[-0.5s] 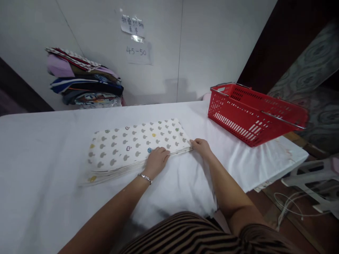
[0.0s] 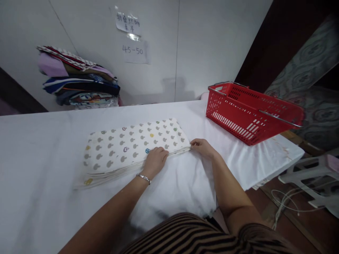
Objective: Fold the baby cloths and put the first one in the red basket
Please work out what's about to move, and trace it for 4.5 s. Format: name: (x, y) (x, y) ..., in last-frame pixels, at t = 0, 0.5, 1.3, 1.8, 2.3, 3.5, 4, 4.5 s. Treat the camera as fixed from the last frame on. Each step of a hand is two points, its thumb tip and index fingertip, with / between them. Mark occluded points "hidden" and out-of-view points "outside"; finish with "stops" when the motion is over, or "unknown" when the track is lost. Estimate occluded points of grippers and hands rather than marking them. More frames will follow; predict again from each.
white patterned baby cloth: (135, 147) (135, 147) (137, 147) (138, 148) (133, 151) (123, 146) stops
left hand: (167, 155)/(168, 155) (167, 155)/(168, 155) (163, 157)/(163, 160) (158, 161)/(157, 163) (109, 175)/(110, 179) (110, 147)/(102, 141) (111, 143)/(103, 139) (111, 143)/(103, 138)
right hand: (191, 147)/(190, 146) (190, 147)/(189, 146) (192, 148)/(190, 148) (175, 158)/(172, 148) (176, 160)/(173, 149) (125, 147)/(127, 137) (126, 138)/(129, 130) (147, 132)/(149, 125)

